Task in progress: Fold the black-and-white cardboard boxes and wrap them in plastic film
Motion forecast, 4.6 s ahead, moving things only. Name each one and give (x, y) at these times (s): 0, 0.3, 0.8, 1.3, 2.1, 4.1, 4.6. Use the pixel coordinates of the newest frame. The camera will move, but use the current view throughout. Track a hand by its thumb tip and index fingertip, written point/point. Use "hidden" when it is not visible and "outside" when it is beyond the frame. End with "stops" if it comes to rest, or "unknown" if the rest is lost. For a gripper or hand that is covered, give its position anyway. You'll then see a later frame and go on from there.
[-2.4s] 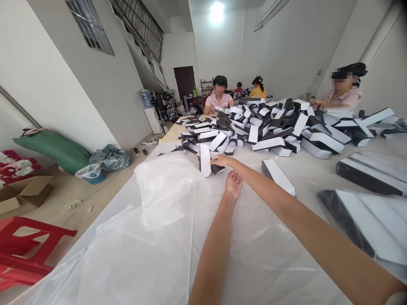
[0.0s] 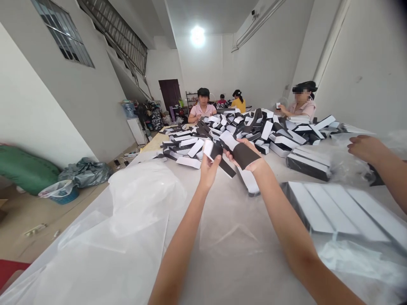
black-and-white cardboard box: (219, 158) (215, 167) (218, 168) (218, 169) (207, 166) (247, 176) (263, 134)
black-and-white cardboard box: (238, 151) (232, 152) (228, 145) (223, 147) (212, 160) (257, 176) (264, 122)
clear plastic bag: (234, 216) (234, 216) (234, 216) (234, 216) (234, 216) (234, 216) (251, 219)
left hand: (220, 155)/(215, 147) (206, 151)/(219, 153) (209, 153)/(220, 154) (208, 153)/(219, 154) (196, 153)/(209, 153) unknown
right hand: (235, 140)/(230, 144) (232, 140)/(228, 140) (225, 146)/(232, 131) (221, 149)/(226, 134) (209, 156)/(208, 145) (259, 157)/(258, 159) (298, 127)/(289, 121)

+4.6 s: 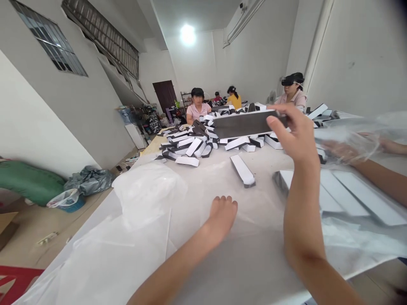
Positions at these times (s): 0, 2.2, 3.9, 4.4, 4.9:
black-and-white cardboard box: (245, 119) (231, 169) stops
clear plastic bag: (245, 208) (246, 203) (246, 199) (245, 202) (244, 205)
left hand: (228, 217)/(231, 213) (244, 217)/(242, 210) (229, 181)/(227, 171) stops
right hand: (272, 121)/(266, 116) (233, 186)/(232, 175) (241, 186)/(243, 184) unknown

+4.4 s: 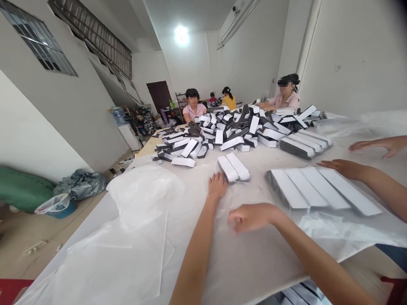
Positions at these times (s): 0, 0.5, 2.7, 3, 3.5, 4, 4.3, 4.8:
clear plastic bag: (240, 200) (238, 203) (241, 205) (242, 205) (238, 203) (237, 205) (235, 204) (230, 203)

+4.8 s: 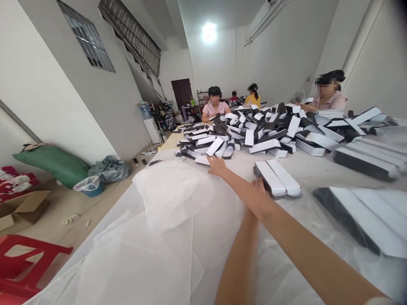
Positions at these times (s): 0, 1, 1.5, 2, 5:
black-and-white cardboard box: (205, 160) (219, 154) (240, 141) (245, 137) (255, 166)
black-and-white cardboard box: hidden hidden (238, 160) (229, 163) (248, 175)
right hand: (208, 164)/(212, 162) (221, 160)/(227, 158) (251, 153)/(248, 156) (264, 150)/(253, 154) (254, 146)/(251, 147)

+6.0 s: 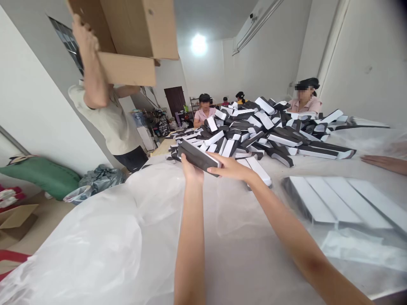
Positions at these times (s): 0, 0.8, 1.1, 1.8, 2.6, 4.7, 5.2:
black-and-white cardboard box: (203, 155) (246, 106) (240, 136) (256, 165) (279, 207) hidden (234, 173)
black-and-white cardboard box: (199, 160) (239, 115) (239, 145) (256, 177) (278, 217) hidden hidden
clear plastic bag: (242, 212) (256, 212) (256, 211) (256, 216) (255, 204) stops
right hand: (209, 169)/(205, 152) (255, 125)/(252, 111) (256, 142)/(250, 135) unknown

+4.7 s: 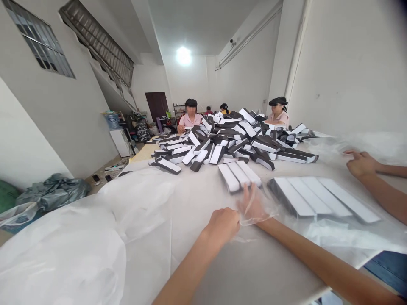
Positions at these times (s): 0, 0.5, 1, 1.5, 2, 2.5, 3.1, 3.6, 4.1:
black-and-white cardboard box: (199, 160) (199, 160) (199, 160) (199, 160) (199, 160) (199, 160) (201, 157) (200, 153) (217, 154)
clear plastic bag: (247, 208) (243, 208) (241, 207) (238, 215) (236, 215) (229, 218) (226, 221) stops
left hand: (235, 223)/(238, 235) (233, 226)/(235, 234) (250, 248)/(241, 241) (234, 210)/(225, 196) (239, 214)/(227, 200) (219, 192)/(220, 197) (199, 168)/(190, 161) (200, 163)/(191, 159) (202, 145)/(201, 150)

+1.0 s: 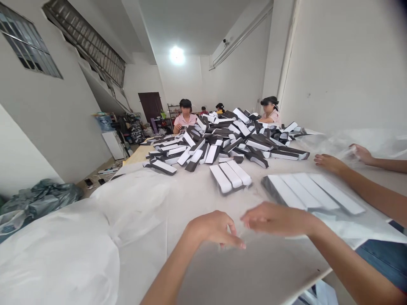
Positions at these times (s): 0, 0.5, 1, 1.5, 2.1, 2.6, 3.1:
black-and-white cardboard box: (194, 160) (194, 160) (194, 160) (194, 160) (196, 158) (196, 154) (212, 154)
clear plastic bag: (237, 206) (235, 213) (233, 214) (226, 217) (223, 220) stops
left hand: (244, 245)/(236, 239) (229, 209)/(221, 195) (234, 213)/(223, 199) (215, 192)/(215, 197) (195, 169)/(185, 162) (196, 164)/(186, 160) (197, 145)/(196, 151)

